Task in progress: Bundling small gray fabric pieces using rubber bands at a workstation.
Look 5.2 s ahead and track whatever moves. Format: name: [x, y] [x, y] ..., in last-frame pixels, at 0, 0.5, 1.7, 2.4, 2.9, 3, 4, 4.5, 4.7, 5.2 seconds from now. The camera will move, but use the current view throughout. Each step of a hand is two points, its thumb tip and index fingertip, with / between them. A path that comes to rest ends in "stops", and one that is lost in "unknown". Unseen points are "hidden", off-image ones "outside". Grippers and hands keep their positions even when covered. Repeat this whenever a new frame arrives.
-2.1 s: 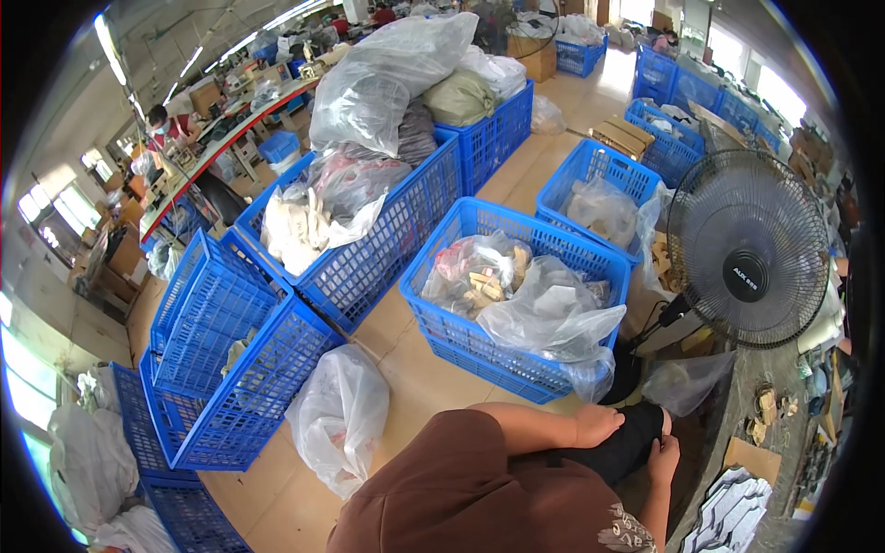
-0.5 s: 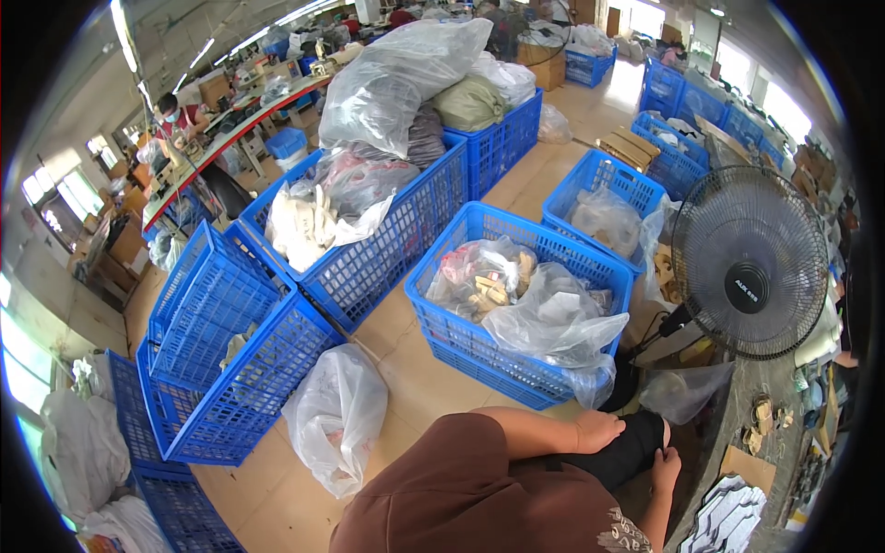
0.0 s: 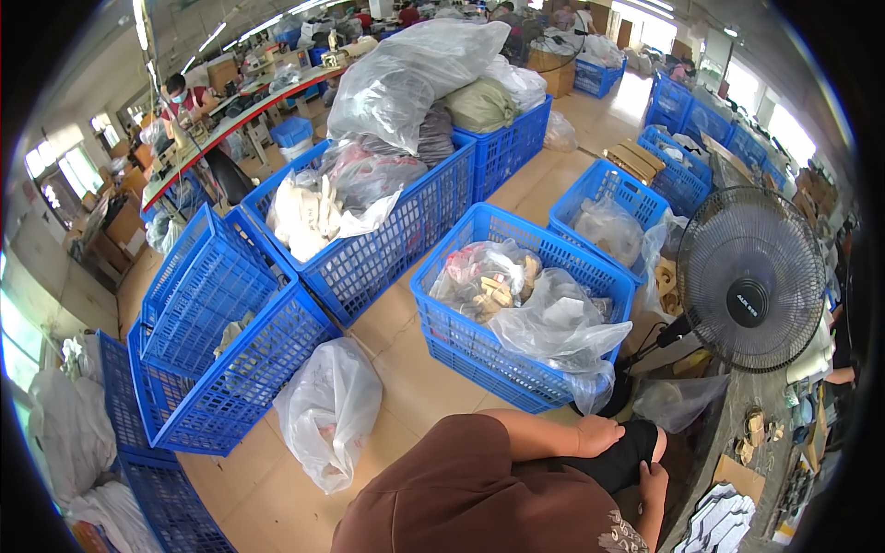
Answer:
bunch of gray adhesive strips: hidden hidden hidden hidden hidden hidden outside [679, 550] [684, 538] outside
left hand: [615, 440]/[610, 438] [613, 441]/[608, 440] [612, 444]/[608, 442] [600, 446]/[597, 445] [601, 453]/[605, 450] [601, 453]/[605, 451] outside outside outside/[676, 550] outside
right hand: [643, 464]/[647, 476] [642, 467]/[650, 474] [632, 517]/[631, 516] outside outside outside outside outside outside outside

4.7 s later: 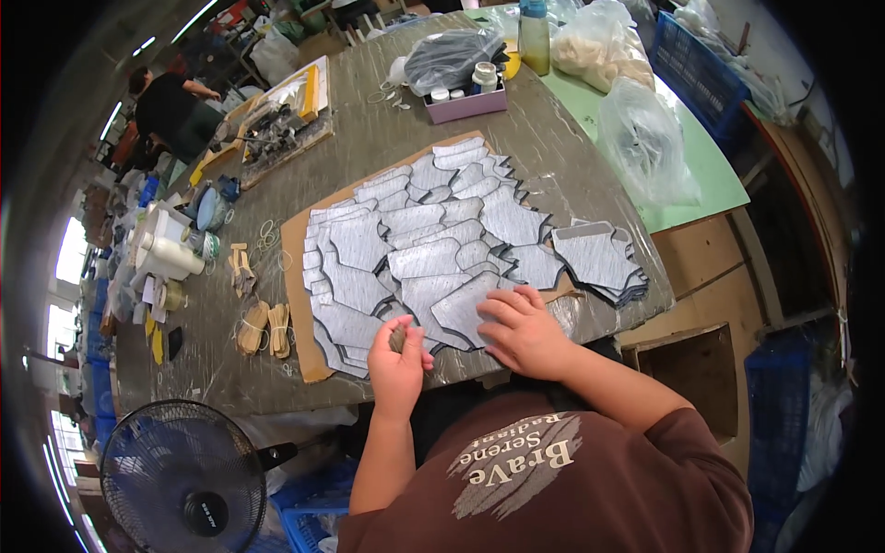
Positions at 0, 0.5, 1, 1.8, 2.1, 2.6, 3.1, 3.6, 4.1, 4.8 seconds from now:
bunch of gray adhesive strips: [397, 339] [458, 354] [437, 351] [462, 357] [416, 355] [422, 340] [423, 339] [424, 351] [438, 330] [455, 336]
gray fabric panel: [466, 308] [477, 303] [477, 303] [477, 303] [477, 303] [477, 303] [477, 303] [491, 314] [591, 251] [580, 239]
gray adhesive strip: hidden hidden [458, 354] [499, 351] [486, 336] [469, 316] [466, 317] [475, 322] [582, 237] [584, 234]
left hand: [423, 333]/[414, 323] [492, 384]/[462, 320] [457, 350]/[466, 337] [472, 349]/[467, 339] [442, 345]/[434, 343] [443, 334]/[442, 336] [444, 332]/[442, 335] [443, 338]/[439, 336] [460, 328]/[455, 312] [474, 337]/[470, 312]
right hand: [493, 349]/[483, 333] [472, 353]/[472, 349] [465, 352]/[466, 356] [498, 324]/[500, 327] [531, 282]/[535, 283] [505, 329]/[499, 310] [501, 325]/[495, 309] [503, 318]/[504, 294] [608, 246]/[612, 232] [476, 340]/[474, 343]

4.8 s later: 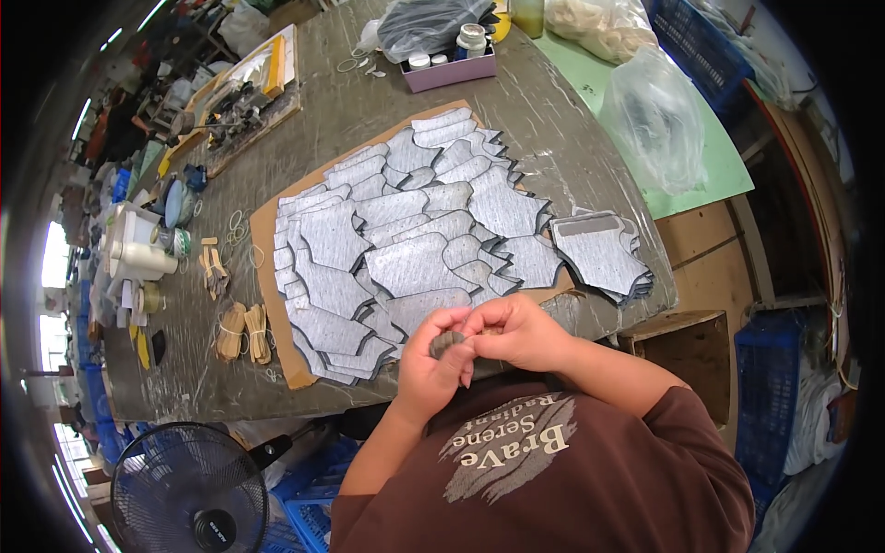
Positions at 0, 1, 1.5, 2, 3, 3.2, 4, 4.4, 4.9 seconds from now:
bunch of gray adhesive strips: [444, 344] [364, 359] [373, 327] [373, 323] hidden hidden hidden hidden hidden
gray fabric panel: [426, 310] [426, 310] [426, 310] [426, 310] [467, 326] [621, 246] [611, 250] stops
gray fabric panel: [411, 265] [411, 265] [411, 265] [411, 265] [411, 265] [456, 272] [415, 286] stops
gray adhesive strip: hidden [425, 336] [431, 307] [430, 301] [462, 297] [623, 208] [613, 214] [606, 218] [606, 218]
left hand: [465, 349]/[460, 314] [397, 343]/[388, 343] [395, 314]/[393, 311] [395, 309]/[394, 307] [406, 318]/[399, 306] [434, 295]/[438, 266] [514, 327]/[469, 251] [491, 298]/[492, 287] [399, 333]/[394, 331]
right hand: [468, 349]/[466, 351] [521, 266]/[528, 267] [484, 342]/[460, 321] [477, 335]/[459, 319] [506, 303]/[525, 306] [653, 226]/[650, 233] [493, 305]/[499, 296] [494, 306]/[492, 309] [509, 272]/[514, 271]

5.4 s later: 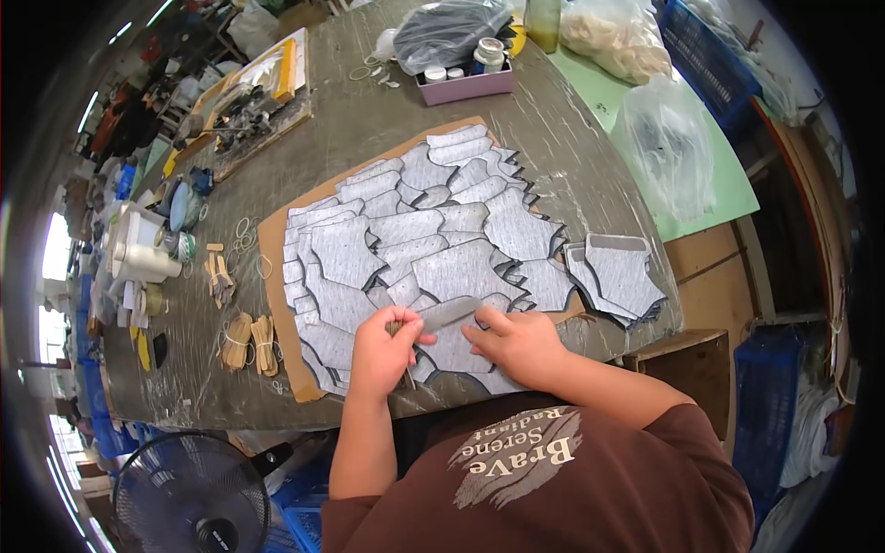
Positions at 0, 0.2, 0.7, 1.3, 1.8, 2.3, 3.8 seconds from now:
bunch of gray adhesive strips: [393, 329] [381, 338] [386, 338] [393, 344] [429, 381] [445, 362] [466, 367]
gray fabric panel: [454, 341] [451, 345] [451, 345] [454, 341] [479, 350] [505, 315] [626, 280]
gray adhesive strip: [448, 312] [440, 318] [444, 316] [444, 315] [475, 323] [529, 281] [628, 246]
left hand: [418, 322]/[419, 322] [403, 328]/[404, 326] [409, 327]/[410, 327] [405, 329]/[401, 328] [414, 339]/[429, 334] [466, 359]/[454, 333] [474, 352]/[476, 324]
right hand: [478, 355]/[471, 335] [488, 355]/[476, 338] [488, 353]/[475, 338] [483, 349]/[480, 319] [503, 309]/[504, 305] [540, 282]/[542, 281] [483, 369]/[483, 373]

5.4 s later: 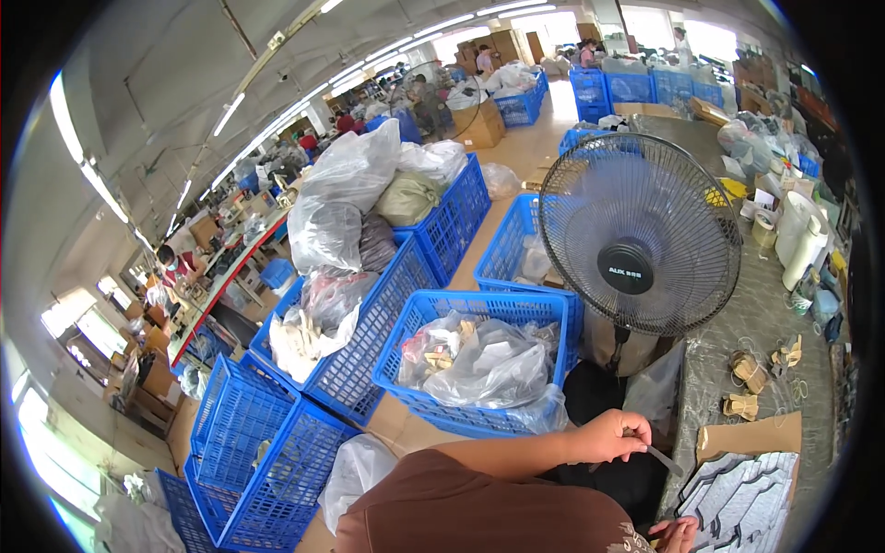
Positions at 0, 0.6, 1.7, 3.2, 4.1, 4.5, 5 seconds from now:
bunch of gray adhesive strips: hidden [643, 433] [785, 398] [677, 548] stops
gray adhesive strip: [665, 460] [674, 461] [752, 341] outside outside outside outside
left hand: [642, 449]/[640, 448] [657, 448]/[656, 447] [773, 384]/[770, 371] outside outside outside outside

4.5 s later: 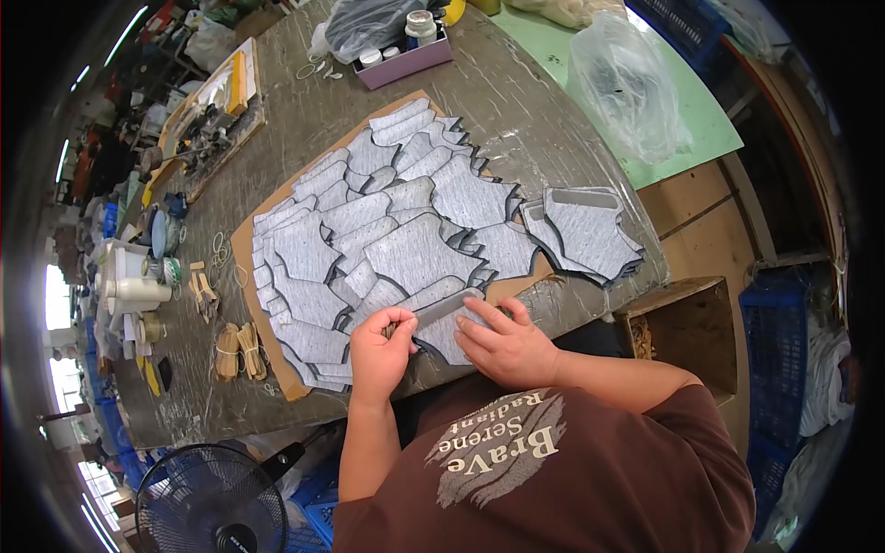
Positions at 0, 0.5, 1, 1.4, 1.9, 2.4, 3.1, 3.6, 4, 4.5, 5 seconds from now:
bunch of gray adhesive strips: [389, 332] [391, 341] [394, 351] [443, 340] [432, 350] [426, 361] [380, 329] [380, 325] [380, 336] [398, 336] [421, 336]
gray fabric panel: [448, 333] [455, 333] [561, 258] [591, 238] [591, 238] [591, 238] [591, 238] [591, 238] [591, 238] hidden hidden
gray fabric panel: [434, 292] [434, 292] [434, 292] [434, 292] [434, 292] [434, 292] [434, 292] [434, 292] [446, 323] [577, 235] [582, 240]
gray fabric panel: [419, 253] [419, 253] [419, 253] [419, 253] [419, 253] [419, 253] [419, 253] [419, 253] [419, 253] [433, 270] [422, 290]
gray adhesive strip: [445, 308] [447, 305] [551, 231] [581, 205] [581, 205] [581, 205] [581, 205] [581, 205] [581, 205] hidden hidden
gray adhesive strip: hidden hidden hidden hidden hidden [454, 358] [430, 299] [430, 295] [432, 301] [569, 207] [567, 207]
left hand: [412, 320]/[413, 319] [409, 319]/[405, 318] [399, 323]/[397, 314] [475, 361]/[435, 294] [465, 376]/[424, 302] [438, 334]/[434, 316] [402, 315]/[400, 318] [401, 310]/[401, 314] [402, 320]/[396, 324] [420, 284]/[396, 242] [474, 375]/[405, 284]
right hand: [477, 357]/[463, 339] [480, 339]/[473, 314] [581, 233]/[581, 222] [475, 332]/[472, 323] [449, 354]/[450, 353] [453, 337]/[449, 342] [469, 329]/[458, 314] [475, 330]/[461, 314] [470, 317]/[468, 293] [608, 212]/[616, 193] [434, 348]/[433, 341]

